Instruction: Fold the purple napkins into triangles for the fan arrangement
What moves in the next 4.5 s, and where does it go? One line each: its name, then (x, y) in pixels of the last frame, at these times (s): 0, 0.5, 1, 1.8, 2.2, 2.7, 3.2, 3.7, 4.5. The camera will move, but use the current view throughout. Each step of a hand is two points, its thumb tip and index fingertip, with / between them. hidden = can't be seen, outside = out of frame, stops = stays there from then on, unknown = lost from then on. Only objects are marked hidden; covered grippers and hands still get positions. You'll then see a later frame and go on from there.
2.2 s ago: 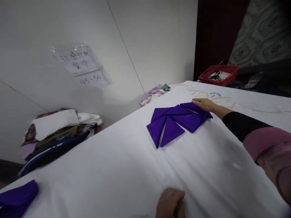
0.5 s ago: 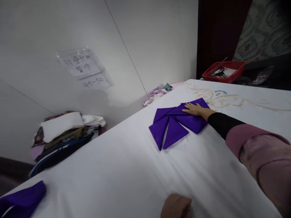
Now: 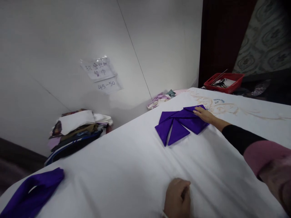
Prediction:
left hand: (186, 190)/(191, 185) (189, 197)/(192, 183) outside outside unknown
right hand: (193, 112)/(192, 110) (168, 189)/(162, 181) outside outside outside outside outside (135, 207)/(138, 187) outside/(137, 208)

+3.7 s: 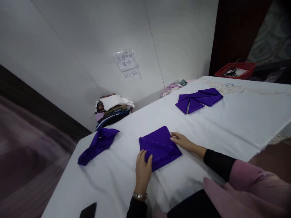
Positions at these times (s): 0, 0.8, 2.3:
purple cloth napkin: (160, 147) (161, 150) (164, 160)
left hand: (150, 156)/(147, 151) (146, 157)/(149, 154) (138, 158)/(139, 153)
right hand: (171, 139)/(169, 134) (175, 145)/(171, 142) unknown

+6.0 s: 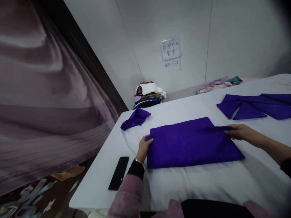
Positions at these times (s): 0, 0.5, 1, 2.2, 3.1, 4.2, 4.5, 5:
purple cloth napkin: (190, 144) (188, 139) (187, 140) (184, 140) (189, 139) (190, 139) (184, 138) (183, 137)
left hand: (153, 139)/(150, 135) (153, 130)/(153, 131) (153, 129)/(153, 131) (151, 130)/(152, 131) (152, 131)/(152, 132) (150, 132)/(150, 132) (164, 135)/(163, 132) (175, 147)/(173, 139)
right hand: (223, 132)/(229, 134) (209, 122)/(211, 124) (206, 121)/(207, 122) (208, 121)/(209, 122) (209, 121)/(211, 123) (208, 121)/(210, 122) (190, 130)/(188, 125) (176, 149)/(175, 139)

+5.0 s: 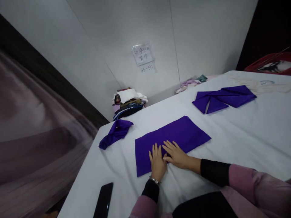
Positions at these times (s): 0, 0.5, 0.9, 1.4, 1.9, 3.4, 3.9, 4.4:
left hand: (163, 155)/(160, 146) (162, 154)/(157, 147) (153, 158)/(148, 152) (152, 158)/(148, 152) (152, 157)/(147, 152) (151, 158)/(147, 153) (154, 156)/(150, 150) (161, 154)/(156, 147)
right hand: (164, 158)/(162, 146) (193, 129)/(194, 125) (195, 128)/(198, 129) (198, 128)/(199, 130) (199, 128)/(200, 131) (191, 121)/(192, 123) (168, 144)/(166, 135) (167, 158)/(166, 144)

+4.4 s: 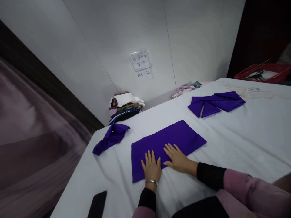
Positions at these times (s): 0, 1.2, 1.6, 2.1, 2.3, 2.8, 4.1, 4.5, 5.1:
purple cloth napkin: (165, 147) (172, 146) (171, 147) (170, 147) (170, 146) (171, 146) (165, 147) stops
left hand: (157, 159)/(152, 151) (170, 156)/(160, 149) (148, 167)/(139, 163) (137, 156)/(136, 155) (137, 154)/(135, 154) (136, 156)/(134, 155) (148, 146)/(141, 143) unknown

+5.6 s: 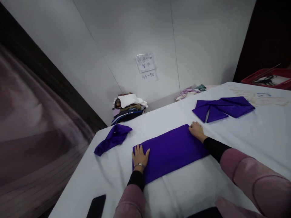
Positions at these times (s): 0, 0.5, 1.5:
right hand: (190, 128)/(190, 130) (174, 134)/(175, 128) unknown

